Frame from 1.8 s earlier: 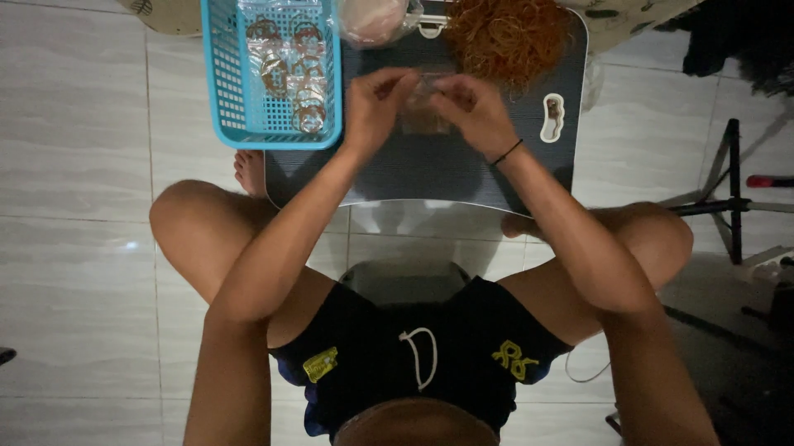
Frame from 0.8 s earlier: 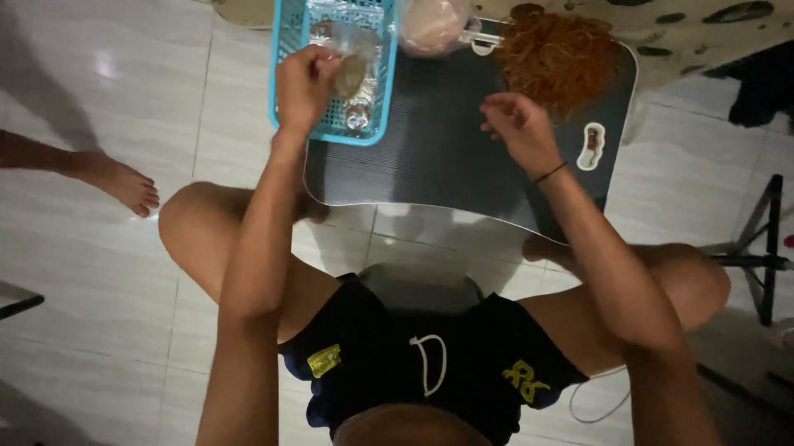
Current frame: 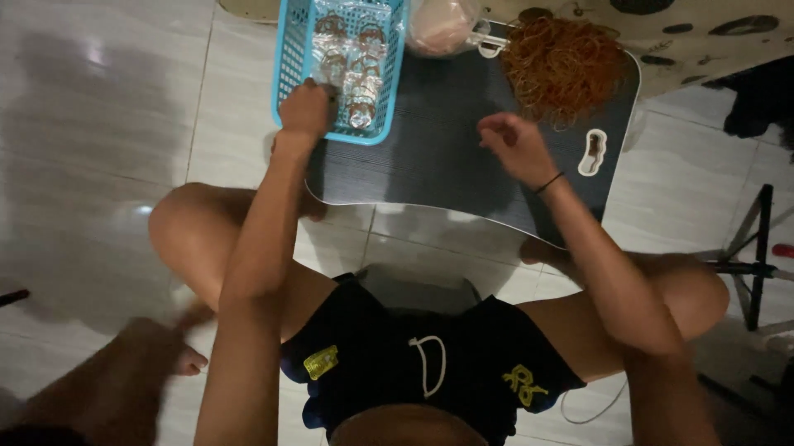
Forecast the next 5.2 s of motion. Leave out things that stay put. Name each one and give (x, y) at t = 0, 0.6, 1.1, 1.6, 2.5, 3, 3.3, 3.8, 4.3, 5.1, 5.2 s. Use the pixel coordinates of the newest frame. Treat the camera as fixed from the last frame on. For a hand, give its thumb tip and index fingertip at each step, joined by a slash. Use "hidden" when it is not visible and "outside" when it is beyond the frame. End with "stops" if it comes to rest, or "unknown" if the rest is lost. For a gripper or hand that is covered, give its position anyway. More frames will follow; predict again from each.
left hand: (324, 105)/(333, 96) (367, 94)/(360, 88) (434, 178)/(445, 170) (437, 173)/(443, 168) (433, 173)/(438, 169) (437, 170)/(442, 166) (435, 171)/(440, 165) (434, 169)/(440, 163) (455, 163)/(457, 146) (437, 149)/(438, 148) (435, 149)/(436, 147)
right hand: (484, 133)/(481, 126) (469, 177)/(474, 175) (515, 140)/(520, 127) (538, 128)/(540, 123) (540, 113)/(543, 123) (530, 117)/(532, 115) (518, 117)/(518, 116) (505, 133)/(508, 126) (468, 152)/(465, 152) (471, 156)/(468, 155) (473, 155)/(472, 153)

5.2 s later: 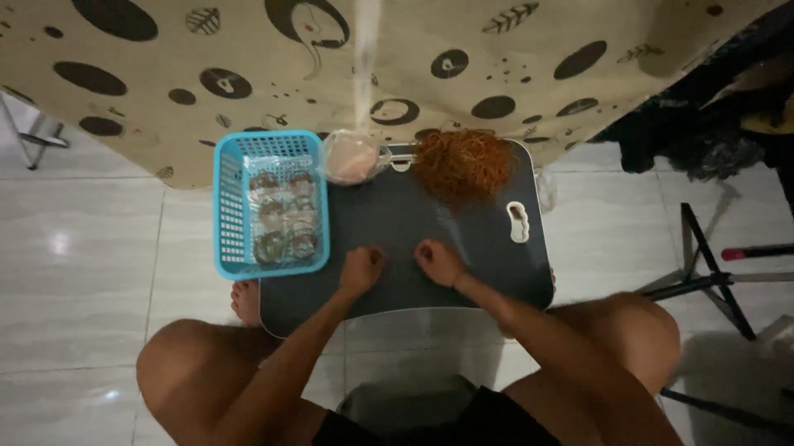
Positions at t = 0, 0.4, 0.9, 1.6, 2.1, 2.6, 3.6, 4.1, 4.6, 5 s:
left hand: (382, 258)/(384, 256) (382, 258)/(382, 260) (381, 251)/(379, 252) (367, 255)/(365, 245) (367, 255)/(364, 247) (368, 255)/(364, 248) (368, 255)/(365, 246) (367, 255)/(364, 248) (372, 256)/(368, 253) (368, 256)/(363, 258)
right hand: (417, 254)/(417, 253) (451, 222)/(451, 215) (436, 235)/(438, 232) (442, 230)/(445, 221) (443, 228)/(446, 218) (443, 225)/(447, 220) (434, 225)/(436, 218) (432, 231)/(436, 215) (410, 278)/(408, 264) (444, 234)/(451, 226)

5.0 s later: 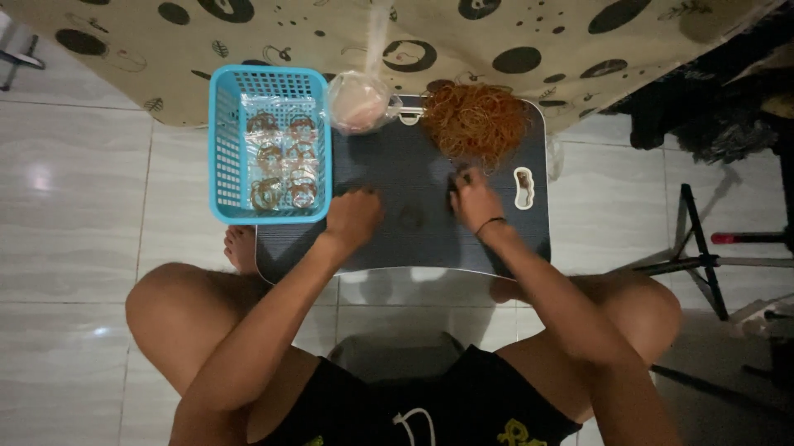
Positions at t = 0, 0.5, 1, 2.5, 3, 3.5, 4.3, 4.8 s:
right hand: (451, 195)/(458, 187) (449, 194)/(453, 175) (434, 215)/(435, 198) (435, 213)/(434, 194) (444, 200)/(443, 191) (466, 179)/(472, 172) (425, 207)/(425, 207) (455, 194)/(456, 186)

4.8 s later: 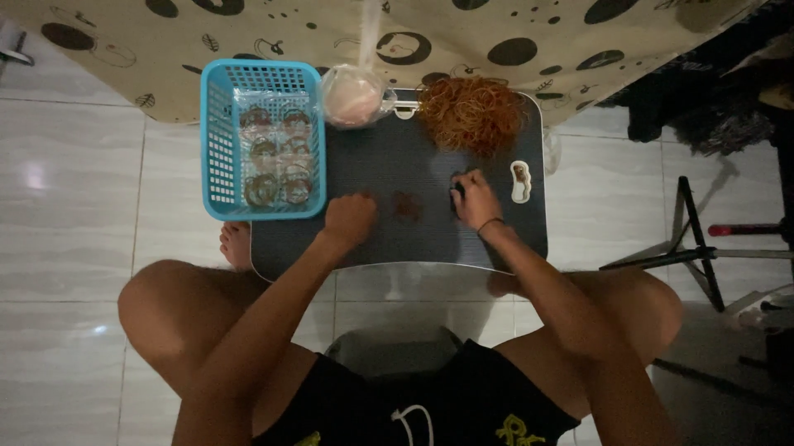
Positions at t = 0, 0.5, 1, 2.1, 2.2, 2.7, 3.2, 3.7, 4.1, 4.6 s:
empty small clear plastic bag: hidden hidden hidden hidden hidden (407, 216) (412, 213) (421, 188) stops
left hand: (365, 215)/(365, 220) (360, 126)/(358, 127) (351, 106)/(347, 102) (346, 80)/(346, 79) (350, 77)/(348, 80) (400, 215)/(403, 214) (417, 205)/(411, 186) (433, 201)/(426, 197) (427, 195)/(423, 192) (416, 198)/(415, 190)
right hand: (453, 189)/(453, 181) (450, 199)/(450, 182) (447, 200)/(448, 181) (442, 199)/(447, 181) (434, 204)/(438, 191) (424, 224)/(420, 198) (427, 210)/(424, 206) (429, 196)/(423, 194) (423, 204)/(422, 199) (426, 196)/(426, 195)

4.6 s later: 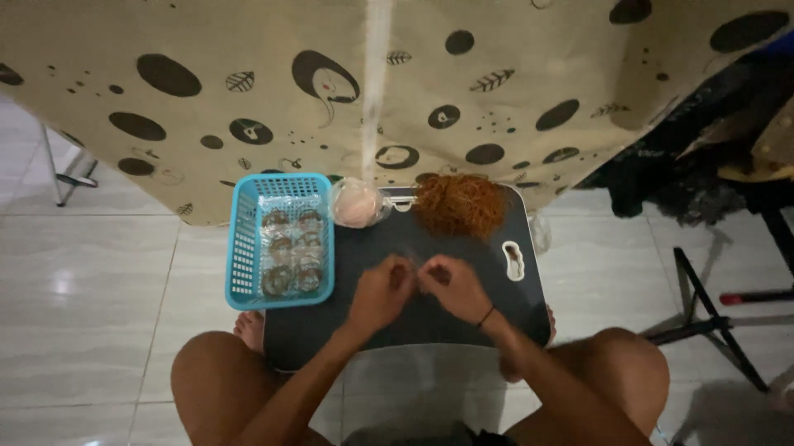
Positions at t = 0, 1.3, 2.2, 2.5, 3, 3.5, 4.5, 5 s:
empty small clear plastic bag: (416, 269) (418, 257) (424, 254) (417, 261) (412, 255) (410, 254) (410, 263) (414, 263)
left hand: (410, 277)/(409, 271) (417, 270)/(411, 263) (433, 278)/(428, 276) (402, 246)/(392, 235) (392, 243)/(398, 244) (393, 250)/(382, 231) (422, 284)/(412, 250) (424, 283)/(413, 247)
right hand: (420, 275)/(420, 275) (423, 261)/(421, 257) (432, 253)/(425, 239) (421, 264)/(419, 256) (423, 259)/(423, 250) (427, 257)/(425, 256) (421, 255)/(424, 251) (411, 268)/(411, 262)

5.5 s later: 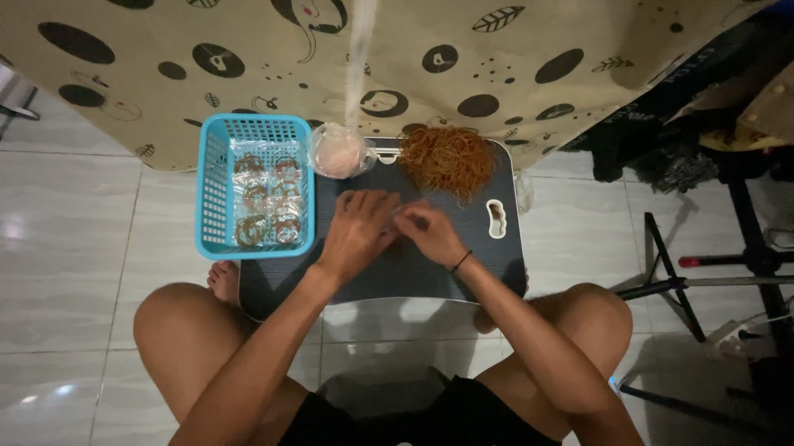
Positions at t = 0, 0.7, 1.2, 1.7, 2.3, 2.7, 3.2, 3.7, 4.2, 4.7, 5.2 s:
empty small clear plastic bag: (398, 217) (396, 221) (396, 222) (399, 224) (399, 220) (396, 223) (382, 218) (370, 211) (373, 222) stops
left hand: (394, 227)/(398, 200) (389, 236)/(395, 206) (394, 232)/(393, 205) (395, 233)/(395, 208) (394, 221)/(395, 213) (395, 224)/(394, 214) (386, 226)/(379, 206) (378, 228)/(367, 210) (377, 233)/(373, 217) stops
right hand: (397, 215)/(395, 218) (396, 220)/(393, 221) (397, 219)/(392, 223) (399, 216)/(394, 227) (401, 216)/(396, 220) (399, 217)/(391, 221) (395, 210)/(388, 214) (417, 213)/(415, 209) (403, 237)/(403, 236) (410, 222)/(408, 219) (418, 241)/(419, 222)

